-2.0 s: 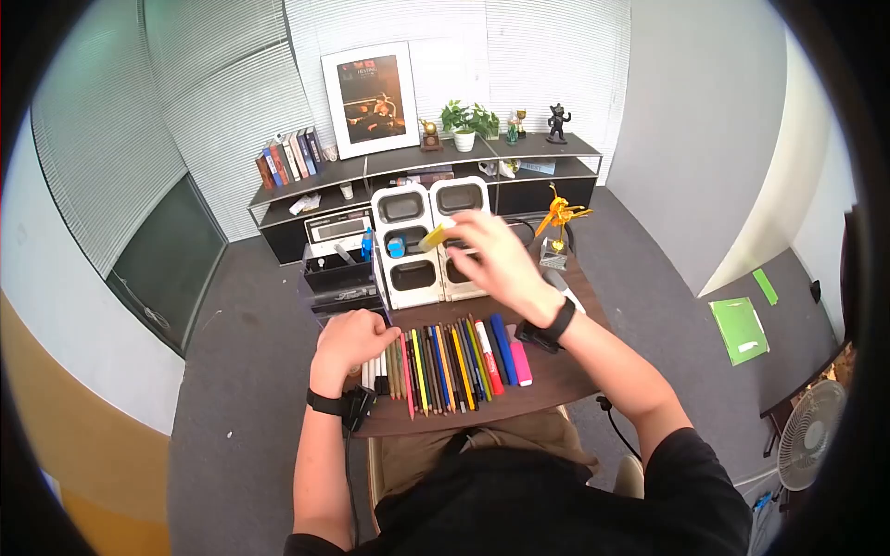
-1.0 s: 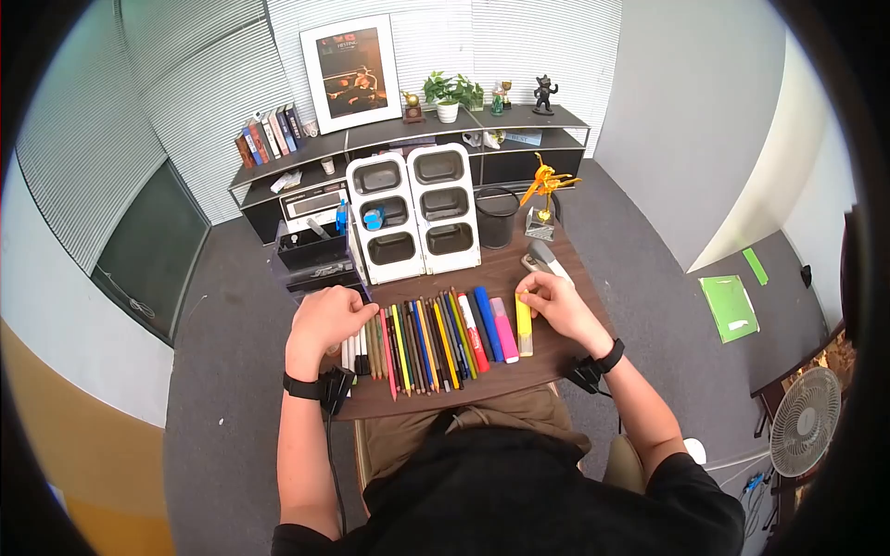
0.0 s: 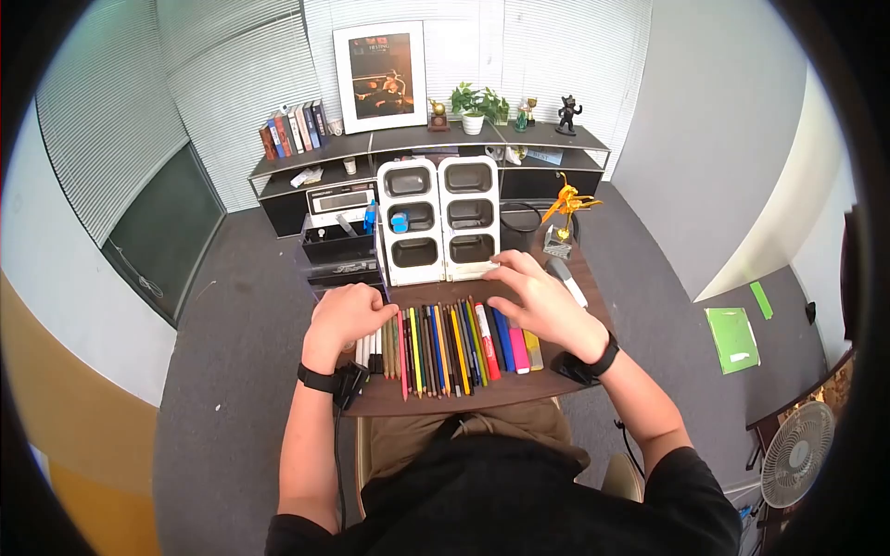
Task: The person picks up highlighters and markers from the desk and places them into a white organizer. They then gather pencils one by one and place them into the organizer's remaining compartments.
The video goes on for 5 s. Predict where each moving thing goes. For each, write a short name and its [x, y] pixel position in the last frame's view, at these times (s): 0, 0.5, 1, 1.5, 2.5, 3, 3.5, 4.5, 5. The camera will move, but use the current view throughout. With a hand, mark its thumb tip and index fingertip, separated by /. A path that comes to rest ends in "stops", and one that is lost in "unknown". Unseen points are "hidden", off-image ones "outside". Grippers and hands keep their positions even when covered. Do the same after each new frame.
blue highlighter: [399, 220] [399, 220] [405, 221] [403, 221] [401, 207] [489, 201] [564, 332] [552, 338] [548, 338]
right hand: [496, 303]/[490, 276] [417, 263]/[400, 240] [413, 249]/[407, 241] [410, 251]/[403, 239] [409, 225]/[402, 212] [512, 179]/[514, 172] [561, 304]/[558, 301] [543, 321]/[540, 304] [542, 317]/[539, 305]

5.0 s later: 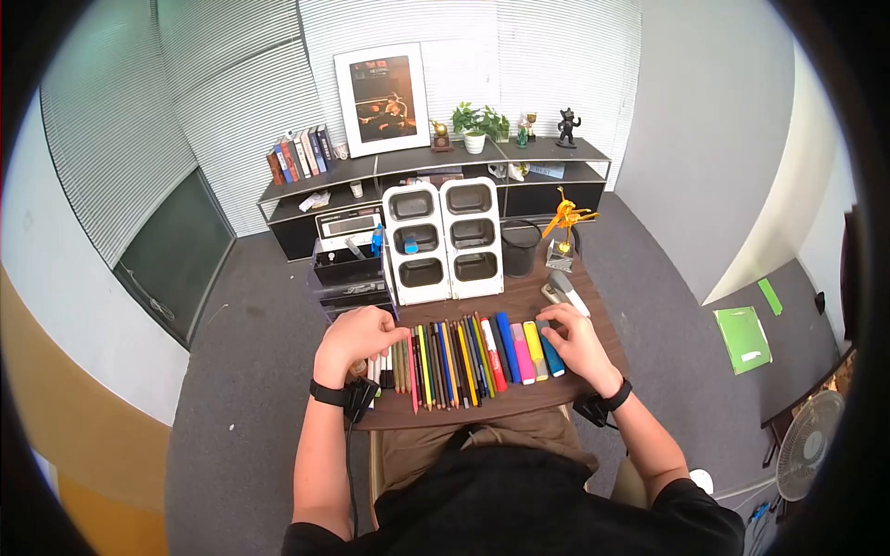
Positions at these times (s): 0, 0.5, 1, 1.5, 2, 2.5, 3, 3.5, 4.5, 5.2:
blue highlighter: [410, 246] [410, 246] [409, 249] [501, 244] [572, 339] [585, 345] [574, 349] [574, 349] hidden [574, 349]
right hand: [545, 329]/[541, 318] [514, 306]/[511, 289] [431, 280]/[412, 264] [504, 232]/[513, 211] [568, 327]/[562, 307] [578, 333]/[570, 310] [582, 333]/[575, 311] [601, 343]/[598, 324] [529, 390]/[538, 323] [574, 377]/[577, 339]

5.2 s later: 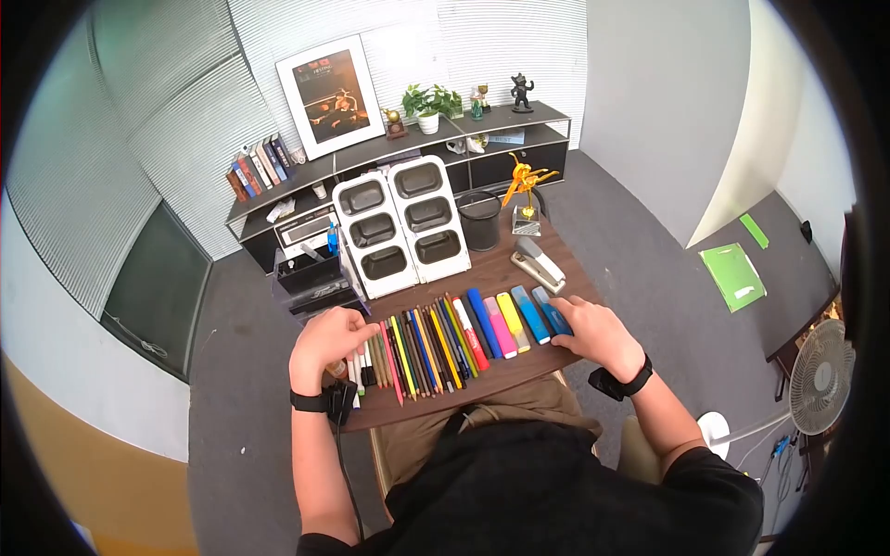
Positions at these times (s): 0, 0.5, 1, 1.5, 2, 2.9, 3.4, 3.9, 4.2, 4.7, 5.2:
blue highlighter: [531, 314] [531, 314] [531, 314] [531, 314] [531, 314] [531, 314] [527, 321] [522, 307] [481, 285] [431, 259] [427, 243]
blue highlighter: [552, 314] [545, 275] [440, 253] [446, 246] [443, 246] [427, 255] stops
left hand: [376, 329]/[360, 345] [377, 328]/[361, 345] [375, 328]/[358, 345] [375, 329]/[358, 343] [375, 331]/[359, 344] [373, 330]/[359, 343] [376, 329]/[359, 345] [374, 328]/[358, 342] [372, 315]/[362, 334] [364, 316]/[359, 338] [364, 317]/[360, 335]
right hand: [557, 344]/[554, 304] [551, 286]/[554, 270] [452, 264]/[454, 249] [456, 257]/[455, 241] [448, 270]/[444, 254] [513, 314]/[502, 287] [543, 359]/[514, 292] [539, 346]/[515, 283] [498, 320]/[472, 255] [437, 287]/[435, 248] [436, 257]/[432, 244]

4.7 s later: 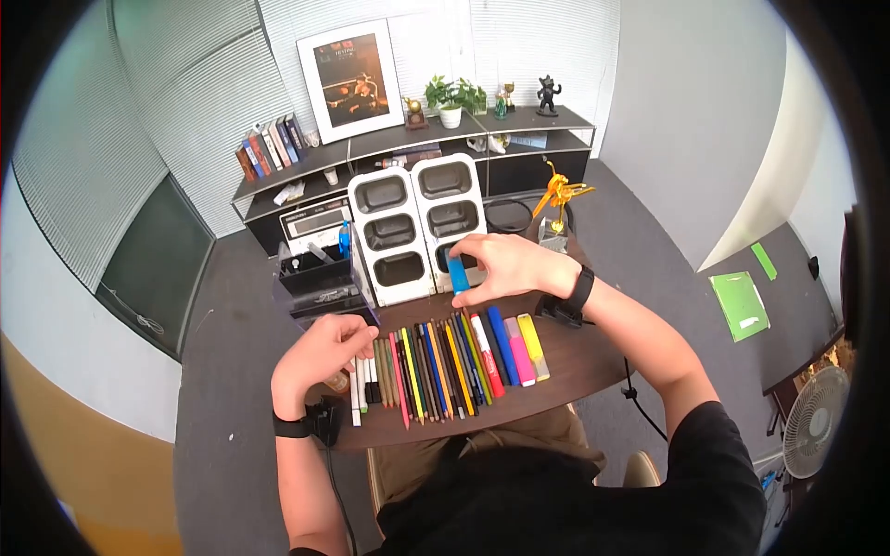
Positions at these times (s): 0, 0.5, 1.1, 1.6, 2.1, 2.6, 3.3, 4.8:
yellow highlighter: [534, 346] [534, 346] [534, 346] [534, 346] [536, 338] [536, 313] [474, 260] [469, 254]
blue highlighter: [458, 275] [451, 255] stops
left hand: [375, 330]/[367, 353] [375, 332]/[368, 350] [369, 320]/[368, 336] [418, 311]/[397, 320] [396, 332]/[381, 343] [393, 325]/[380, 336] [386, 341]/[373, 353] [411, 345]/[399, 353]
right hand: [459, 305]/[459, 259] [459, 270]/[455, 254] [466, 278]/[457, 253] [547, 383]/[530, 312] [545, 373]/[529, 325] [552, 327]/[548, 308] [488, 281]/[486, 270] [486, 301]/[477, 259]

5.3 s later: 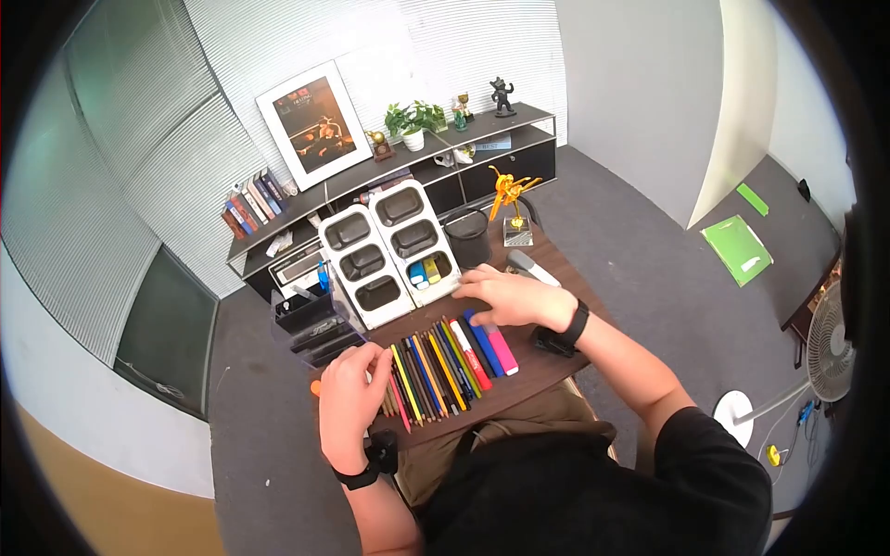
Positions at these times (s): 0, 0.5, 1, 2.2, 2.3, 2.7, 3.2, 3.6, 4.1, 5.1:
pink highlighter: [502, 349] [505, 347] [440, 288] [425, 268] stops
dark blue marker: [485, 345] [485, 345] [485, 345] [485, 345] [485, 345] [485, 345] [485, 345] [482, 340] [490, 329] [408, 255]
left hand: [388, 353]/[379, 359] [387, 353]/[376, 366] [382, 354]/[371, 365] [376, 358]/[366, 368] [374, 359]/[366, 364] [359, 358]/[351, 360] [365, 358]/[358, 361] [369, 361]/[363, 366] [367, 359]/[361, 364] [455, 376]/[447, 374]
right hand: [477, 322]/[456, 293] [519, 379]/[487, 322] [444, 319]/[423, 271] [459, 315]/[444, 284] [478, 334]/[464, 302] [528, 360]/[511, 326] [553, 343]/[537, 312] [490, 378]/[476, 332] [510, 358]/[492, 338] [439, 231]/[437, 217]

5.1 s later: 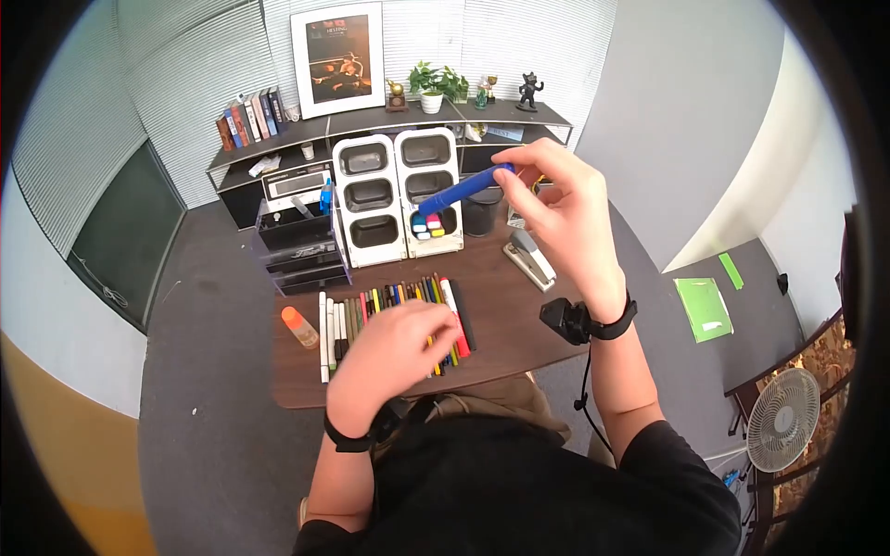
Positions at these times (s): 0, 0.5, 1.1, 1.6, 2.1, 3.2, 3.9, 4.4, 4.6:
dark blue marker: [463, 189] [385, 176] [406, 165] [461, 216] [466, 213] [442, 188] [432, 189] stops
black marker: [463, 316] [463, 316] [463, 316] [463, 316] [463, 316] [463, 316] [463, 316] [480, 298] [486, 291]
left hand: [456, 333]/[446, 330] [531, 356]/[527, 338] [541, 341]/[545, 356] [533, 366]/[530, 358] [419, 301]/[427, 300] [344, 278]/[349, 276] [347, 276]/[358, 276] stops
right hand: [500, 176]/[501, 162] [432, 159]/[433, 147] [425, 170]/[433, 155] [487, 220]/[492, 205] [486, 211]/[490, 200] [450, 205]/[454, 190] [471, 312]/[476, 298] [463, 340]/[468, 317] [463, 361]/[463, 325]

